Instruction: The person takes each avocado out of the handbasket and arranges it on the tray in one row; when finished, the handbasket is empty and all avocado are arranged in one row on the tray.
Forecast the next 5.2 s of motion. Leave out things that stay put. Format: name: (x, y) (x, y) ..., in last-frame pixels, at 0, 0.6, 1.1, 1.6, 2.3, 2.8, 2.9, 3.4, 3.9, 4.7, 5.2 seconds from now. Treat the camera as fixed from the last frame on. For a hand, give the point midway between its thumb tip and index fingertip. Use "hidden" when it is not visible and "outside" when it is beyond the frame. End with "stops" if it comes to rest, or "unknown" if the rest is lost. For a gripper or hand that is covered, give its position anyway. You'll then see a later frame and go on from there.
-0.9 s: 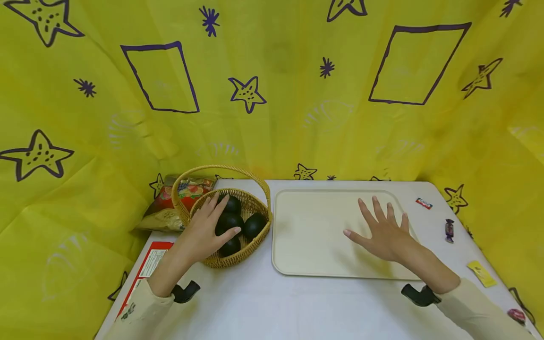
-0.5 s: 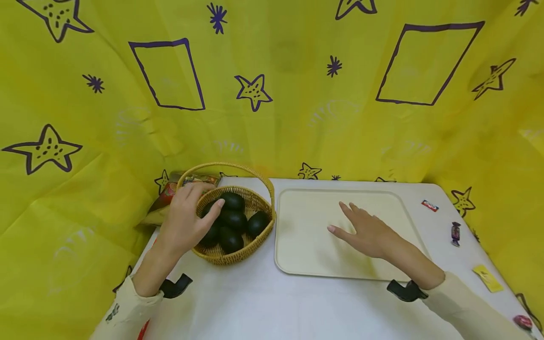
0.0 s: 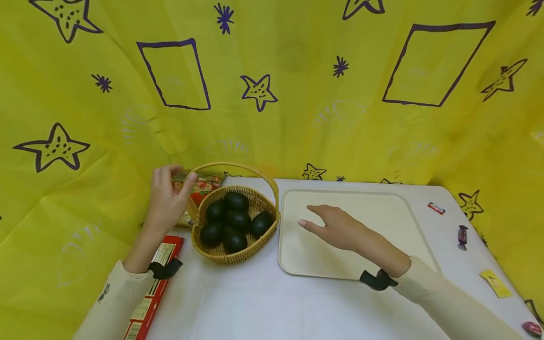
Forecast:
dark green avocado: (235, 241) (235, 241) (235, 241) (235, 241) (230, 243) (229, 244) (230, 244) (231, 243) (230, 243) (233, 239) (243, 225)
right hand: (309, 216) (264, 233) (249, 234) (235, 237) (233, 241) (233, 243) (233, 243) (234, 242) (232, 244) (232, 239) (245, 223)

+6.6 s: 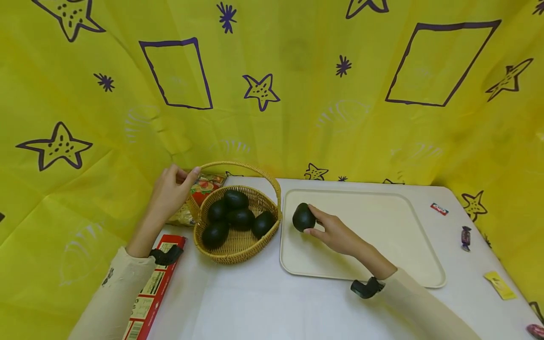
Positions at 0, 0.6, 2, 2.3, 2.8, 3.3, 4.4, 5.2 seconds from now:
dark green avocado: (303, 218) (294, 220) stops
right hand: (311, 218) (301, 219) (292, 226) (272, 231) (237, 232) (219, 235) (214, 244) (220, 236)

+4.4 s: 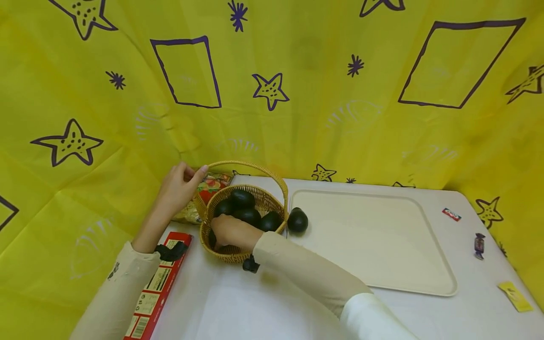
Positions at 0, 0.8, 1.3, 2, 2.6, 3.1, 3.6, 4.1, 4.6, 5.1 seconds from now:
dark green avocado: (214, 237) (222, 232) (243, 220) (303, 227) (326, 221) (320, 221) stops
right hand: (220, 243) (226, 236) (244, 219) (306, 226) (329, 220) (324, 220) (326, 219) (300, 227) (264, 222) (250, 217)

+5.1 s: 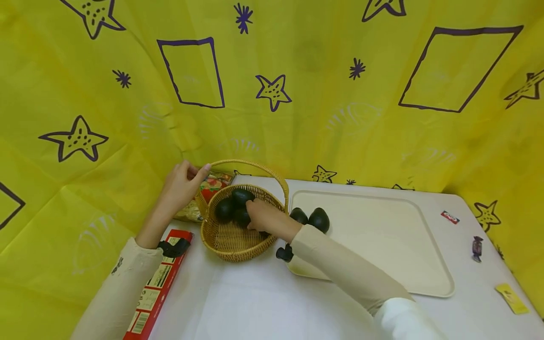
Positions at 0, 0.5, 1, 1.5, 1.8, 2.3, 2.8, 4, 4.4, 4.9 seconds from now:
dark green avocado: (243, 218) (241, 218) (239, 219) (235, 225) (234, 227) (237, 229) (238, 228) (288, 226) (339, 216) (349, 225)
right hand: (251, 216) (251, 215) (248, 218) (236, 219) (234, 228) (245, 234) (245, 234) (292, 225) (343, 217) (354, 224)

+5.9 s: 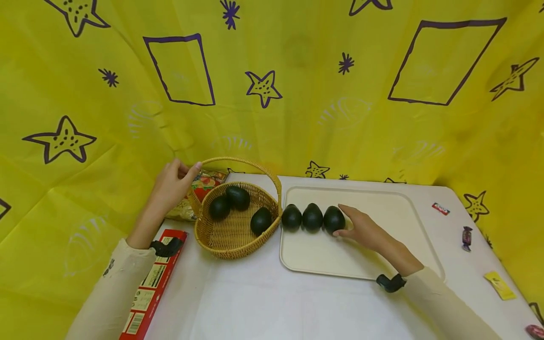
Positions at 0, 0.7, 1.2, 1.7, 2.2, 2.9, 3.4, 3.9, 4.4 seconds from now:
dark green avocado: (261, 221) (261, 221) (261, 221) hidden hidden hidden (243, 213) (272, 214) (344, 204)
right hand: (341, 220) (299, 226) (259, 232) (258, 227) (259, 217) (262, 219) (248, 214) (280, 215) (352, 206)

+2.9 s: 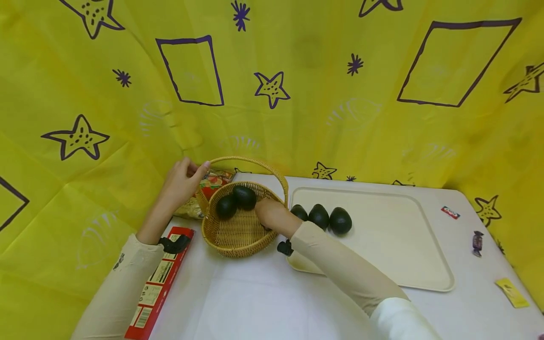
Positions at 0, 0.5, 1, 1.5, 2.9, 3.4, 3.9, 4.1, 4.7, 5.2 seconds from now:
dark green avocado: hidden (250, 213) (279, 214) (351, 205) (363, 223) stops
right hand: (268, 219) (255, 214) (286, 215) (359, 208) (369, 223) (366, 219) (308, 238) (271, 231) (234, 211) (226, 207)

